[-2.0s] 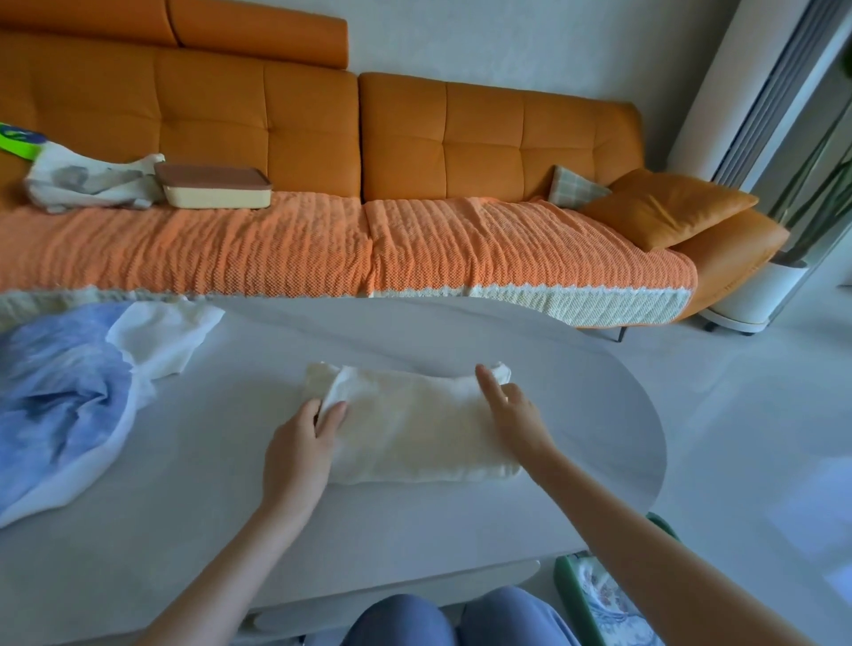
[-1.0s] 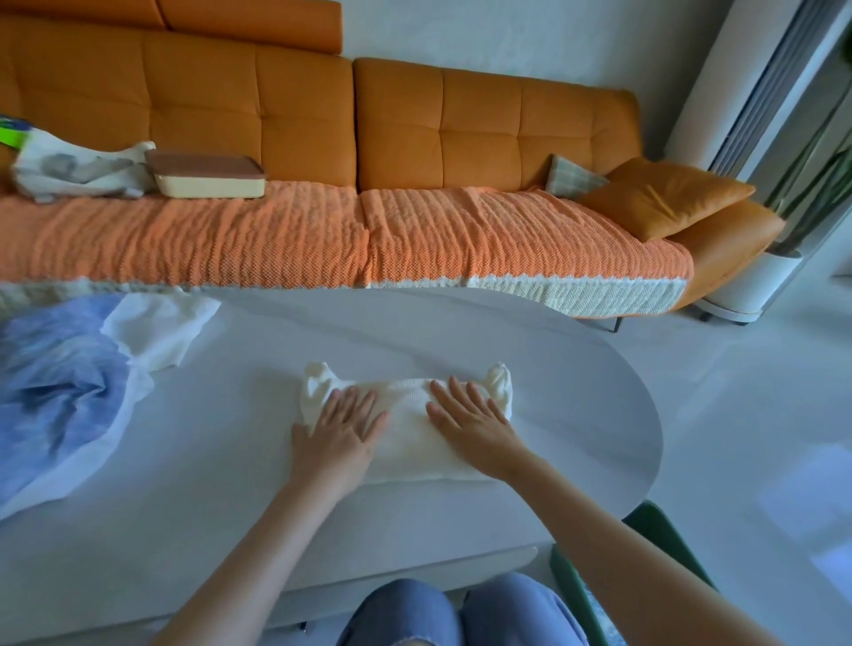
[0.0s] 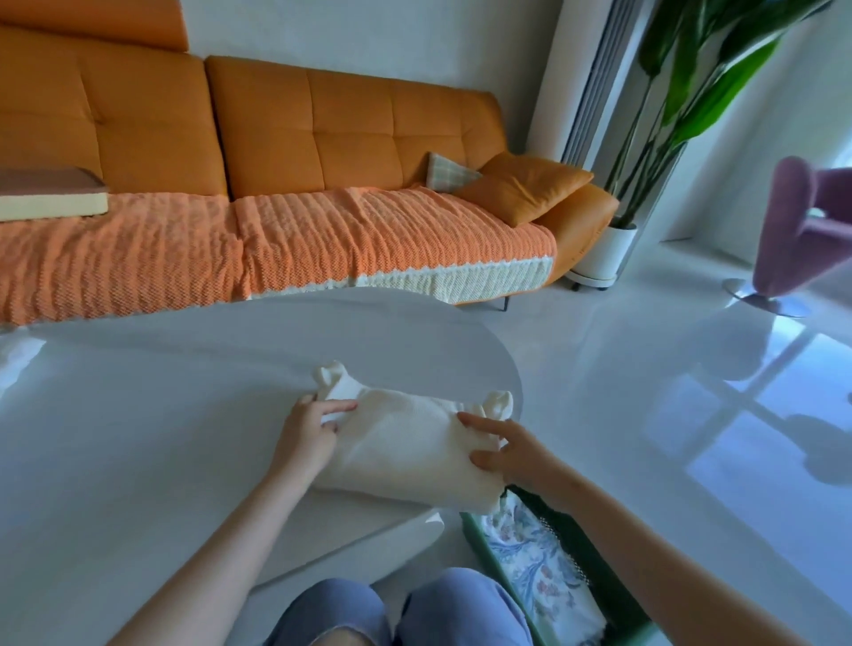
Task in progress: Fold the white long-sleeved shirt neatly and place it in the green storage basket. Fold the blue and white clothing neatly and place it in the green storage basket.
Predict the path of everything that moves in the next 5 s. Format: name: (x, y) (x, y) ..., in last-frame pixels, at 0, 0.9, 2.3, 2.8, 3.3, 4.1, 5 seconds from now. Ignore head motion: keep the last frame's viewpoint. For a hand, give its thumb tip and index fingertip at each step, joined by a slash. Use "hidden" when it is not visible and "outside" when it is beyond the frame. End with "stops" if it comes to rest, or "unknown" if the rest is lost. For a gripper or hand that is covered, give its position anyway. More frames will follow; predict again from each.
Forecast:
folded white shirt: (406, 448) (568, 539) (448, 506) stops
blue and white hooded jacket: (13, 360) (13, 360) (13, 360) (13, 360) outside (40, 449) (224, 425)
left hand: (326, 426)/(354, 403) (532, 493)/(548, 488) (550, 405)/(563, 395) (147, 420)/(172, 391) outside (140, 465)/(170, 447) (130, 506)/(142, 451)
right hand: (472, 456)/(458, 413) (599, 599)/(612, 560) (581, 459)/(592, 426) (337, 409)/(349, 365) (129, 491)/(152, 428) (254, 389)/(239, 391) (354, 288)/(361, 286)

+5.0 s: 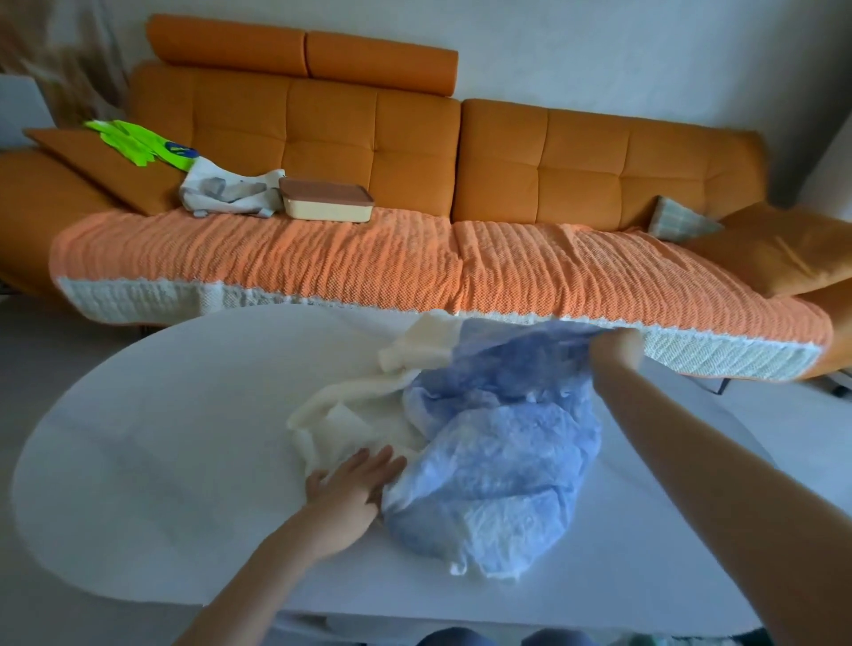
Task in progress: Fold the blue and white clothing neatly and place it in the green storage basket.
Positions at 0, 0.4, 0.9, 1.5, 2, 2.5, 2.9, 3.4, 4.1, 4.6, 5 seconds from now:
blue and white hooded jacket: (459, 440) (454, 444) (458, 449) (459, 452) (481, 450) (474, 469) (480, 464) (479, 462) (453, 457) (450, 458) (463, 448)
left hand: (378, 482)/(392, 437) (392, 493)/(402, 444) (358, 441)/(342, 454) (363, 423)/(333, 403) (461, 427)/(484, 393) (369, 404)/(365, 391) (442, 431)/(446, 390) (406, 339)/(422, 325) (378, 448)/(373, 421) (270, 390)/(276, 360) (460, 464)/(440, 417)
right hand: (602, 339)/(604, 337) (433, 466)/(439, 410) (650, 456)/(632, 431) (638, 541)/(619, 503) (497, 475)/(489, 436) (589, 477)/(616, 477) (509, 543)/(497, 463) (513, 448)/(507, 387) (446, 380)/(448, 345) (446, 427)/(450, 388) (548, 396)/(534, 384)

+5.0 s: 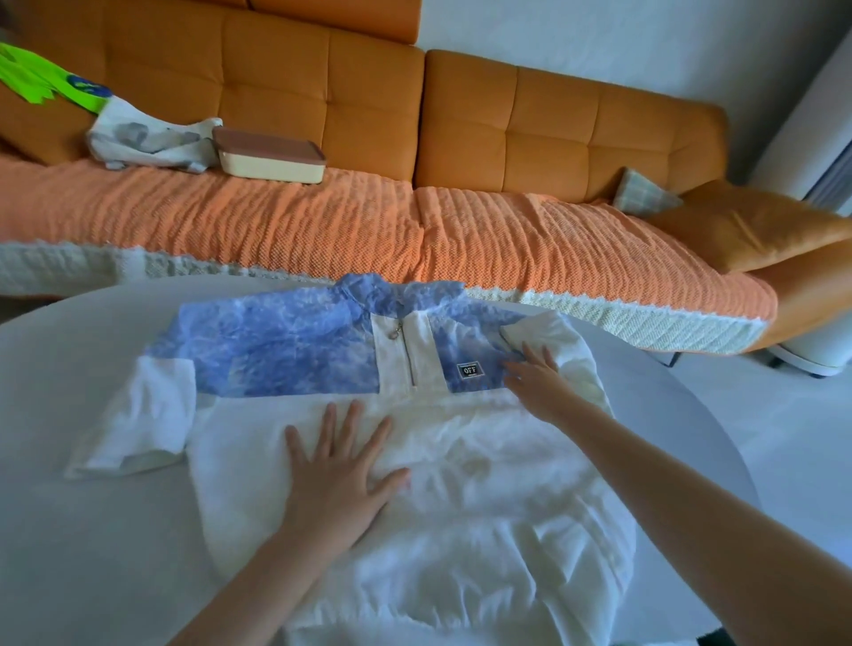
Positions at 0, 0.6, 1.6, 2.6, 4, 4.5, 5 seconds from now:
blue and white hooded jacket: (413, 446) (424, 450) (435, 492) (440, 501) (431, 479) (410, 467) (411, 448)
left hand: (407, 468)/(390, 408) (409, 468)/(388, 408) outside/(350, 582) outside (175, 483)/(136, 406) (44, 378)/(66, 367) (150, 417)/(144, 428)
right hand: (511, 380)/(496, 366) (544, 389)/(542, 364) outside (697, 573)/(693, 549) (245, 477)/(256, 438) (229, 504)/(245, 433) (222, 378)/(223, 343)

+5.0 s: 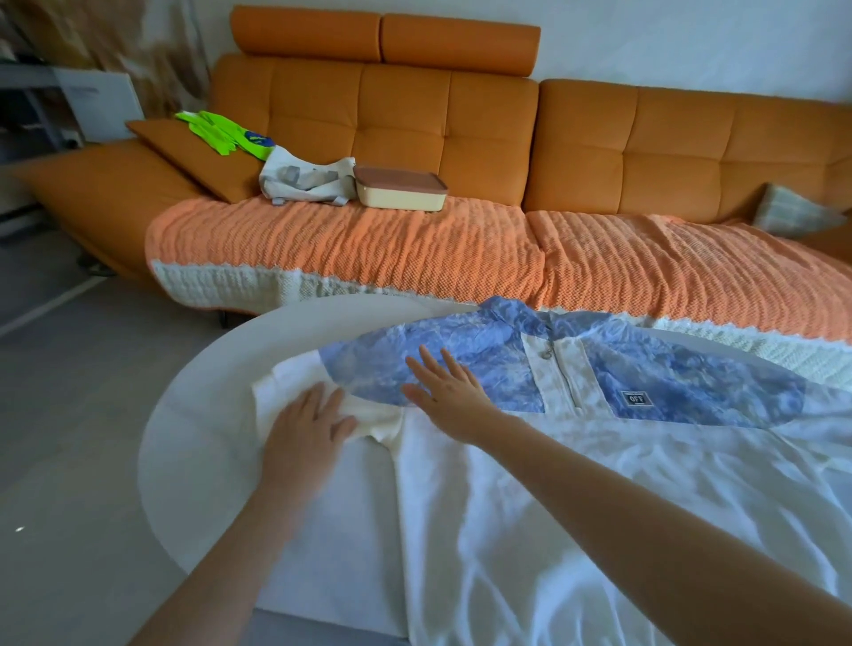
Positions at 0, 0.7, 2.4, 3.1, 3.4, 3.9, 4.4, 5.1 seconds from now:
blue and white hooded jacket: (586, 473) (547, 454) (602, 413) (644, 474) (648, 468) (646, 462) (608, 455) (631, 436)
left hand: (348, 416)/(335, 426) (504, 368)/(499, 351) (606, 355)/(579, 350) (551, 401)/(537, 425) (585, 424)/(558, 415) (613, 465)/(592, 434) (567, 369)/(548, 329) (583, 404)/(571, 391)
right hand: (409, 387)/(405, 356) (555, 340)/(546, 333) (598, 422)/(590, 419) (674, 425)/(734, 447) (688, 424)/(675, 402) (660, 434)/(631, 382) (609, 368)/(601, 335) (629, 419)/(602, 365)

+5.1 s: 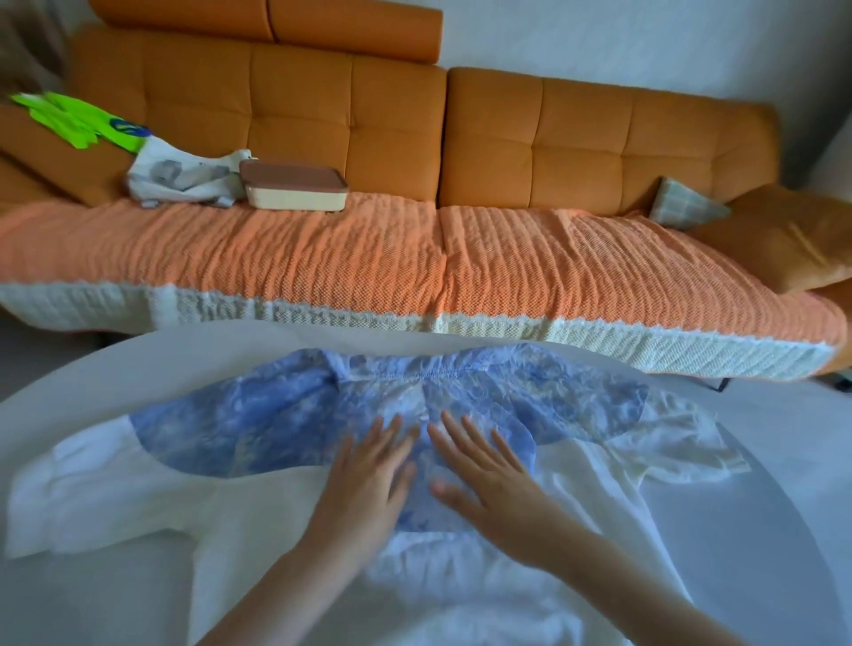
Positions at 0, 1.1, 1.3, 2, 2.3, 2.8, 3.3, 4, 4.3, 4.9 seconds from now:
blue and white hooded jacket: (426, 513) (422, 573) (422, 573) (405, 545) (424, 530) (436, 523) (443, 499) (458, 494) (471, 506) (432, 509)
left hand: (414, 456)/(416, 432) (135, 550)/(139, 525) (121, 567)/(128, 571) (177, 446)/(168, 428) (282, 461)/(277, 414) (308, 438)/(299, 403) (299, 412)/(290, 381) (559, 475)/(555, 438) (663, 499)/(629, 464) (504, 376)/(494, 377)
right hand: (438, 483)/(431, 412) (333, 567)/(364, 472) (321, 578)/(364, 503) (196, 421)/(250, 396) (238, 410)/(266, 406) (309, 455)/(317, 398) (328, 446)/(339, 407) (624, 454)/(616, 442) (702, 440)/(761, 477) (508, 457)/(507, 412)

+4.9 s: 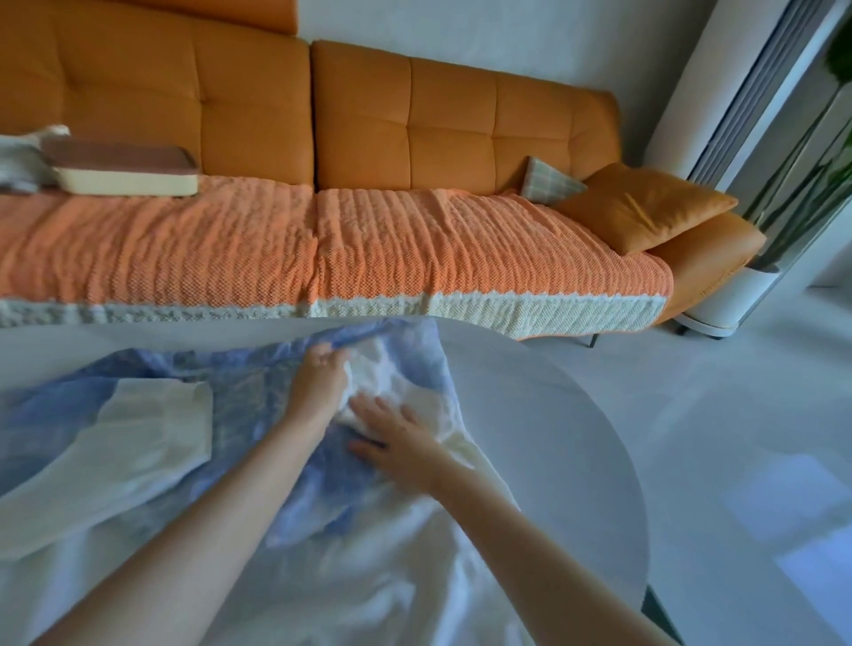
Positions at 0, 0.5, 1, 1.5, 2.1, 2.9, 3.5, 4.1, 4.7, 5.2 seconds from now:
blue and white hooded jacket: (280, 506) (266, 510) (278, 517) (278, 497) (223, 513) (218, 525) (185, 624) (188, 626) (181, 637) (181, 637)
left hand: (343, 351)/(341, 355) (367, 413)/(374, 381) (384, 406)/(378, 428) (458, 373)/(409, 345) (310, 348)/(304, 344) (328, 398)/(337, 365) outside outside outside outside
right hand: (352, 434)/(353, 389) (400, 409)/(405, 376) (455, 436)/(488, 465) (466, 500)/(491, 504) (291, 555)/(311, 499) (347, 429)/(364, 402) outside outside outside outside/(107, 624)

